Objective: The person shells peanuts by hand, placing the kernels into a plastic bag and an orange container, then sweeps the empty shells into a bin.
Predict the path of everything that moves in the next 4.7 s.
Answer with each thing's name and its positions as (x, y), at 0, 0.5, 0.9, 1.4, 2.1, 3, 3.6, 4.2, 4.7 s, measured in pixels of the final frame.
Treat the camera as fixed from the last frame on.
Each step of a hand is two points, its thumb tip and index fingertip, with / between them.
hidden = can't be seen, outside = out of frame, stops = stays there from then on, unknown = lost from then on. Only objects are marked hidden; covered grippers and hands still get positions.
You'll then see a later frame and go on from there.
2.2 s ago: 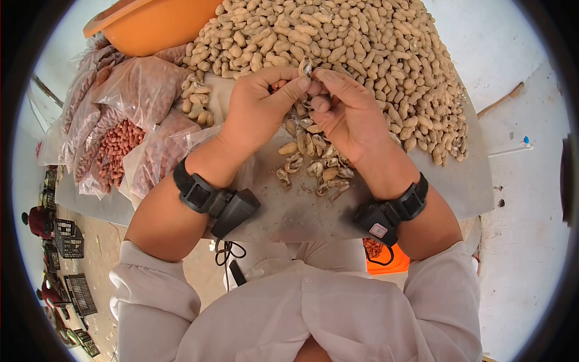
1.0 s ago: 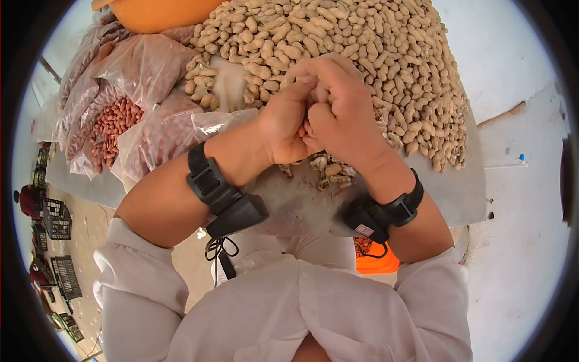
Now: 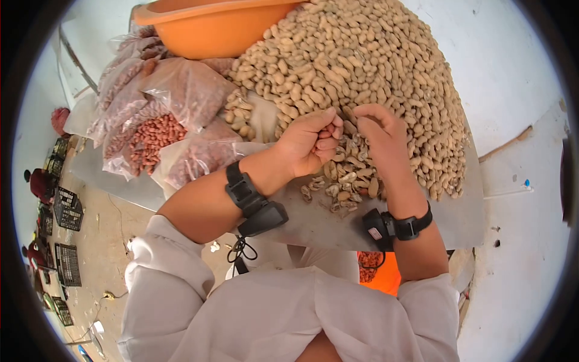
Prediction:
handful of red peanut kernels: (325, 134) (329, 145) (332, 153) (348, 169) (306, 181) (224, 182) hidden hidden hidden
clear plastic bag of kernels: (203, 157) (203, 157) (203, 157) (219, 160) (202, 165) (222, 155) (202, 161) stops
left hand: (329, 107)/(337, 123) (365, 130)/(360, 130) (370, 116)/(379, 114) (296, 222)/(295, 200) (260, 166)/(269, 154) (190, 143)/(193, 122) (324, 48)/(343, 56) (327, 108)/(333, 104) (327, 112)/(333, 104)
right hand: (363, 120)/(358, 114) (352, 116)/(335, 103) (354, 135)/(334, 124) (374, 151)/(355, 141) (330, 152)/(303, 156) (231, 122)/(222, 121) (318, 182)/(311, 171) (334, 203)/(329, 161) (334, 192)/(326, 172)

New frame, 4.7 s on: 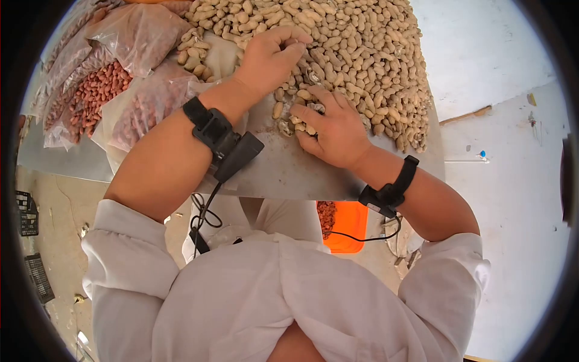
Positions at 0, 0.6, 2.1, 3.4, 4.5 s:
handful of empty peanut shells: (308, 113) (322, 102) (435, 240) hidden hidden
small heap of peanut shells and scraps: hidden hidden (338, 112) (338, 112) (315, 110)
left hand: (300, 47)/(307, 41) (301, 48)/(305, 42) (302, 48)/(306, 44) (299, 39)/(308, 37) (293, 35)/(299, 36)
right hand: (303, 135)/(295, 112) (319, 112)/(314, 102) (447, 237)/(445, 231) (412, 212)/(414, 206) (332, 98)/(309, 76)

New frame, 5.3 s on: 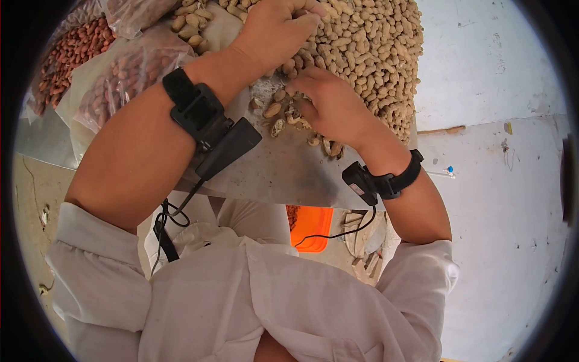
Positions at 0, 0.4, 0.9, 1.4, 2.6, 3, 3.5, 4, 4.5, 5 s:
small heap of peanut shells and scraps: (297, 114) (283, 118) (318, 122) (325, 135) (321, 128) (329, 131) (339, 136) (344, 137) (337, 136) (344, 137)
left hand: (317, 19)/(319, 20) (312, 14)/(320, 17) (319, 13)/(325, 19) (321, 20)/(326, 26) (323, 19)/(329, 27) (324, 25)/(333, 31) (316, 24)/(326, 28) (326, 28)/(334, 32) (320, 20)/(327, 21) (322, 24)/(327, 26)
right hand: (306, 102)/(293, 90) (277, 117)/(263, 104) (329, 133)/(321, 106) (322, 154)/(318, 121) (314, 135)/(320, 119) (329, 130)/(334, 121) (362, 125)/(348, 116) (379, 132)/(372, 124) (348, 146)/(343, 135) (369, 117)/(364, 112)

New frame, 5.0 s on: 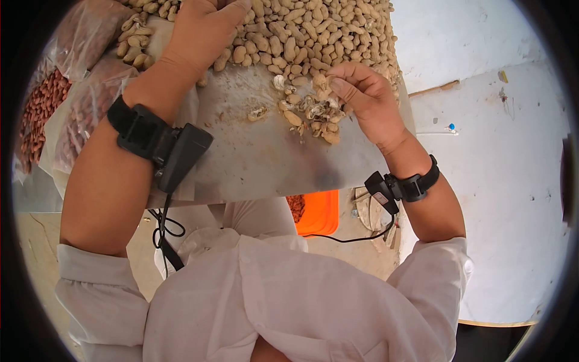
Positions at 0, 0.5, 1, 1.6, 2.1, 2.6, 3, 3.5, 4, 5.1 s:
small heap of peanut shells and scraps: (313, 110) (313, 110) (313, 110) (313, 110) (313, 110) (313, 110) (277, 107) (310, 115) (318, 117) (298, 118)
whole tan peanut pod: hidden hidden hidden (283, 59) (239, 86) stops
right hand: (333, 85)/(328, 80) (329, 102)/(317, 102) (340, 113)/(341, 111) (290, 69)/(287, 64) (305, 98)/(294, 91) (293, 59)/(286, 57) (268, 116)/(267, 101) (304, 122)/(307, 103) (346, 88)/(338, 87) (294, 121)/(285, 96)

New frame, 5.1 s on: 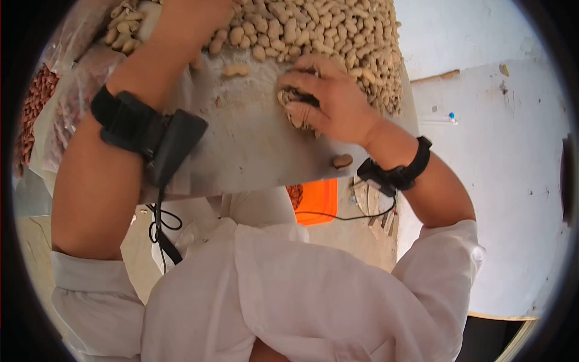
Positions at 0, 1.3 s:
small heap of peanut shells and scraps: (300, 101) (318, 114)
right hand: (296, 105)/(286, 78) (311, 128)/(302, 102)

